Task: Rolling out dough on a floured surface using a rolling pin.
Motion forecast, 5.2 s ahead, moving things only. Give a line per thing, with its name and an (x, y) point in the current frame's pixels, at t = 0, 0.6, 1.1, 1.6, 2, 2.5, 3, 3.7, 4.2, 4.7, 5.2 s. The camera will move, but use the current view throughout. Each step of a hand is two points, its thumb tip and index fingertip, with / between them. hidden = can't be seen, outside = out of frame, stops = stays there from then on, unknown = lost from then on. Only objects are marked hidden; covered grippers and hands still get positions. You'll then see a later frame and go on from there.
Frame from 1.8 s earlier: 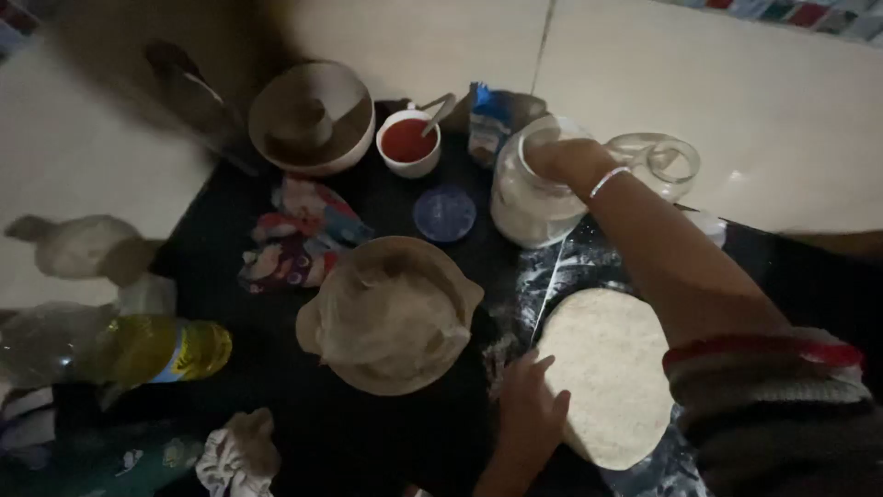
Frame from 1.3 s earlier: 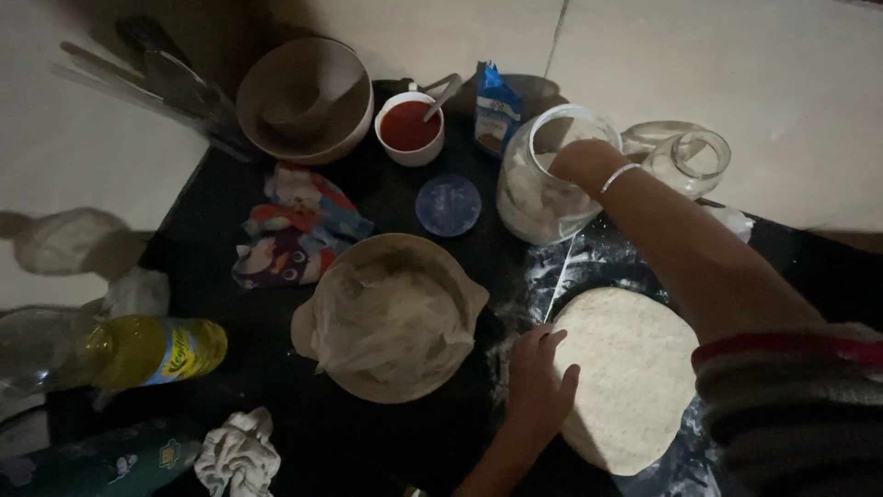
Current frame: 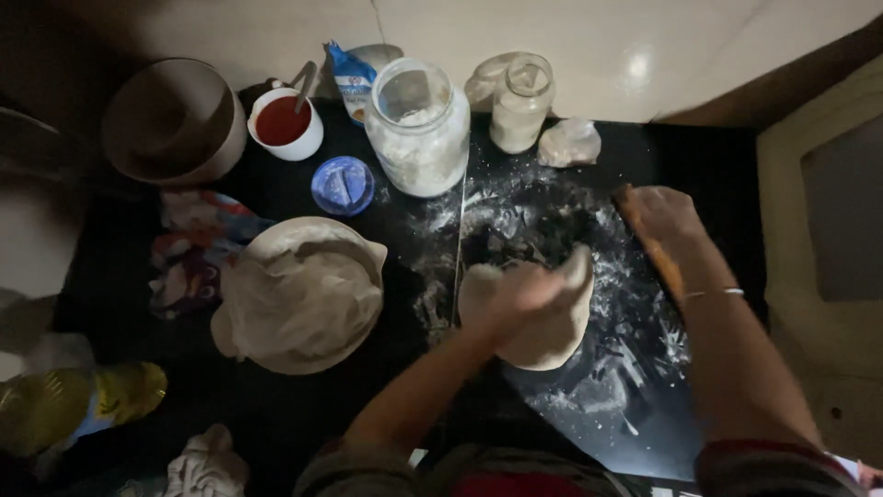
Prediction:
flat sheet of dough: (535, 320) (467, 356) (472, 359) (553, 310) (544, 304) (546, 303) (565, 302) (548, 306) stops
wooden rolling pin: (668, 272) (694, 294) (694, 294) (694, 294) (694, 294) (694, 294) (697, 289) (559, 302) (541, 359) (554, 331) (564, 271)
left hand: (573, 292)/(564, 300) (469, 364)/(459, 338) (483, 316)/(463, 314) (517, 280)/(501, 275) (479, 311)/(469, 319) (521, 265)/(498, 250) (571, 310)/(539, 263) (488, 239)/(475, 226) (472, 336)/(464, 304) (487, 312)/(474, 296) (506, 203)/(493, 206)
right hand: (643, 214)/(636, 205) (586, 282)/(583, 267) (572, 337)/(564, 324) (602, 300)/(583, 298) (584, 302)/(602, 284) (550, 338)/(566, 298) (674, 307)/(711, 276) (583, 301)/(595, 289) (595, 366)/(615, 326) (601, 344)/(626, 320) (626, 225)/(642, 218)

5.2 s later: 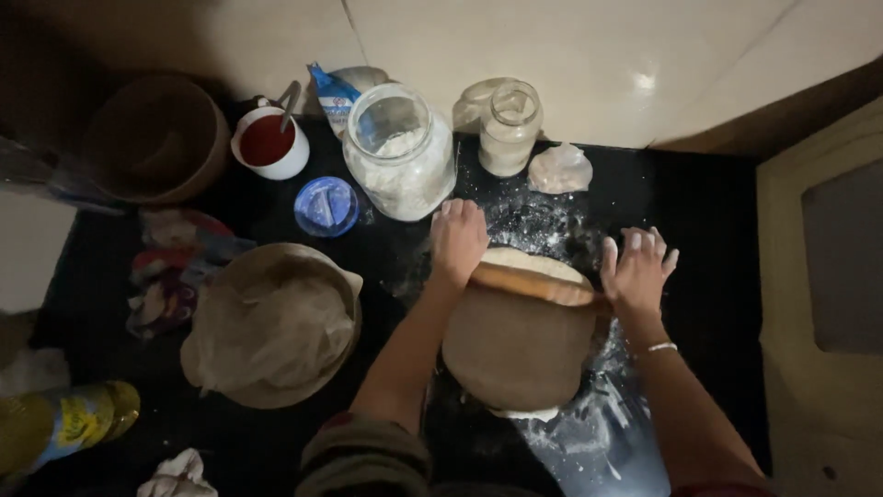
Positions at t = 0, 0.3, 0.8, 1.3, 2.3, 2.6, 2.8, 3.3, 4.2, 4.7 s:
flat sheet of dough: (520, 331) (520, 331) (520, 331) (520, 331) (520, 331) (520, 331) (520, 331) (520, 331) (517, 305) (532, 321)
wooden rolling pin: (541, 287) (536, 307) (531, 329) (546, 240) (533, 340) (536, 386) (531, 404) (643, 319) (639, 300) (643, 296)
left hand: (484, 214)/(471, 217) (482, 263)/(469, 236) (483, 320)/(457, 275) (493, 174)/(487, 157) (484, 280)/(469, 252) (473, 357)/(462, 320) (471, 417)/(461, 372) (451, 390)/(461, 389) (452, 322)/(447, 319) (502, 320)/(478, 280)
right hand: (607, 240)/(625, 232) (590, 299)/(615, 272) (581, 345)/(613, 308) (603, 191)/(631, 169) (594, 322)/(614, 290) (588, 410)/(611, 366) (583, 448)/(608, 405) (659, 370)/(685, 358) (577, 305)/(584, 291) (634, 327)/(663, 307)

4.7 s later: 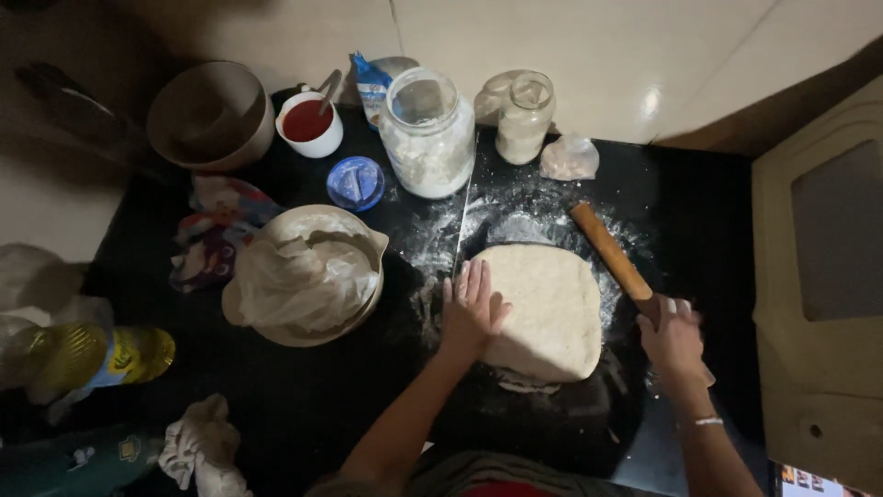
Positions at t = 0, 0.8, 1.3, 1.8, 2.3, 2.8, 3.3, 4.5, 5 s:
wooden rolling pin: (642, 293) (530, 310) (539, 251) (532, 288) (528, 339) (530, 405) (532, 325) (541, 262) (651, 315)
left hand: (507, 304)/(487, 265) (453, 289)/(440, 262) (482, 197)/(477, 184) (460, 273)/(456, 259) (464, 292)/(457, 260) (441, 414)/(441, 381) (457, 320)/(440, 291) (491, 228)/(483, 209) (523, 238)/(510, 216)
right hand: (632, 321)/(661, 302) (591, 320)/(613, 287) (605, 204)/(625, 193) (593, 314)/(610, 286) (583, 328)/(609, 294) (606, 444)/(617, 409) (625, 336)/(635, 320) (576, 252)/(598, 227) (654, 352)/(680, 360)

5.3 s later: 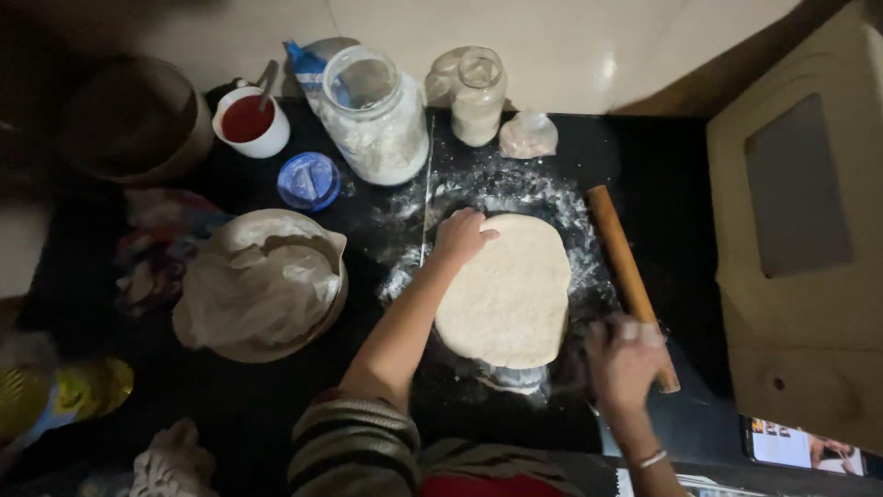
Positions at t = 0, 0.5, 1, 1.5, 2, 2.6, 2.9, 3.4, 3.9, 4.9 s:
flat sheet of dough: (504, 291) (482, 296) stops
wooden rolling pin: (632, 289) (632, 289) (604, 280) (487, 332) (488, 393) (476, 335) (477, 361) (465, 391) (493, 327) (471, 305)
left hand: (497, 229)/(479, 221) (414, 298)/(401, 287) (435, 327)/(405, 287) (410, 285)/(392, 263) (418, 365)/(407, 338) (401, 293)/(396, 296) (429, 295)/(425, 268) (406, 403)/(397, 375) (441, 340)/(419, 311) (383, 275)/(378, 267)
right hand: (591, 328)/(622, 323) (536, 254)/(533, 245) (591, 292)/(611, 281) (499, 334)/(497, 305) (531, 374)/(541, 326) (522, 365)/(527, 343) (505, 398)/(528, 371) (531, 399)/(526, 376) (542, 353)/(541, 301) (542, 282)/(555, 266)

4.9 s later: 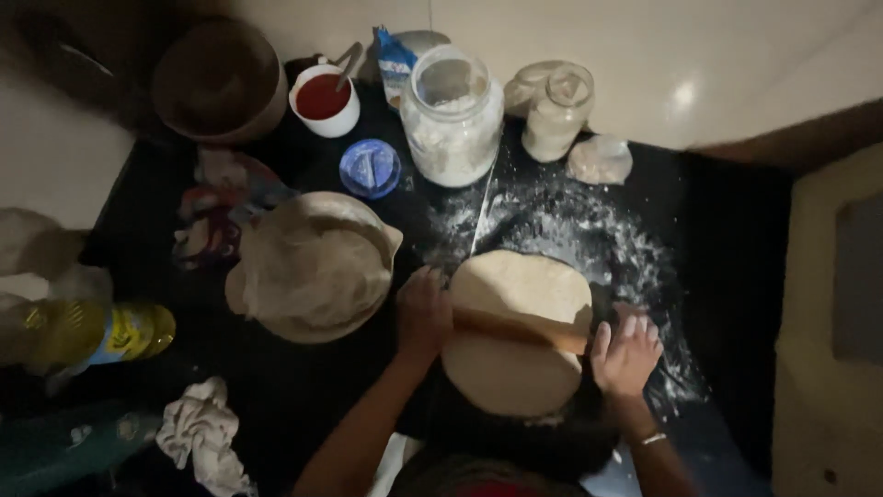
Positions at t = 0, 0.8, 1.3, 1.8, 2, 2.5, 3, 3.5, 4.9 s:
flat sheet of dough: (516, 334) (516, 334) (516, 334) (516, 334) (516, 334) (516, 334) (516, 334) (528, 293) (549, 310)
wooden rolling pin: (527, 333) (529, 289) (529, 309) (550, 220) (556, 214) (555, 220) (557, 288) (667, 340) (601, 333)
left hand: (446, 286)/(443, 276) (460, 254)/(450, 226) (480, 294)/(448, 248) (502, 175)/(504, 163) (509, 157)/(511, 150) (516, 187)/(506, 157) (522, 284)/(500, 243) (520, 234)/(503, 235) (545, 279)/(532, 249)
right hand: (603, 324)/(619, 309) (595, 276)/(614, 258) (576, 331)/(611, 298) (608, 184)/(634, 163) (624, 167)/(635, 169) (608, 193)/(633, 173) (593, 320)/(610, 289) (683, 400)/(710, 387) (591, 351)/(616, 330)

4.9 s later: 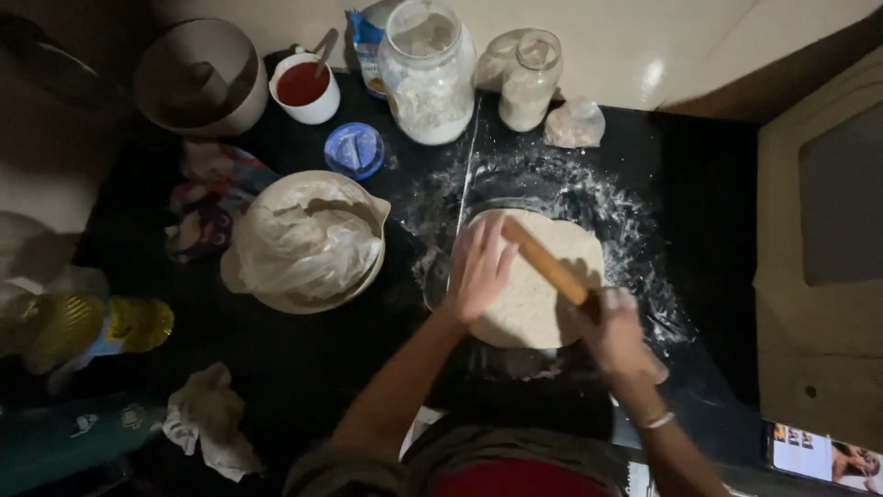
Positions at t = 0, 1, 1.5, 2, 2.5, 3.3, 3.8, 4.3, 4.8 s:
wooden rolling pin: (582, 297) (508, 360) (522, 314) (536, 347) (540, 369) (546, 258) (549, 229) (550, 228) (554, 261)
left hand: (519, 244)/(504, 215) (472, 319)/(476, 279) (470, 286)/(451, 280) (484, 339)/(458, 300) (470, 370)/(466, 350) (496, 207)/(474, 169) (500, 167)/(475, 130) (495, 159)/(483, 136) (540, 347)/(538, 331)
right hand: (574, 315)/(596, 293) (553, 428)/(572, 393) (590, 292)/(583, 269) (585, 325)/(602, 282) (612, 390)/(611, 359) (598, 227)/(635, 199) (611, 191)/(644, 172) (603, 192)/(626, 182) (551, 277)/(548, 251)

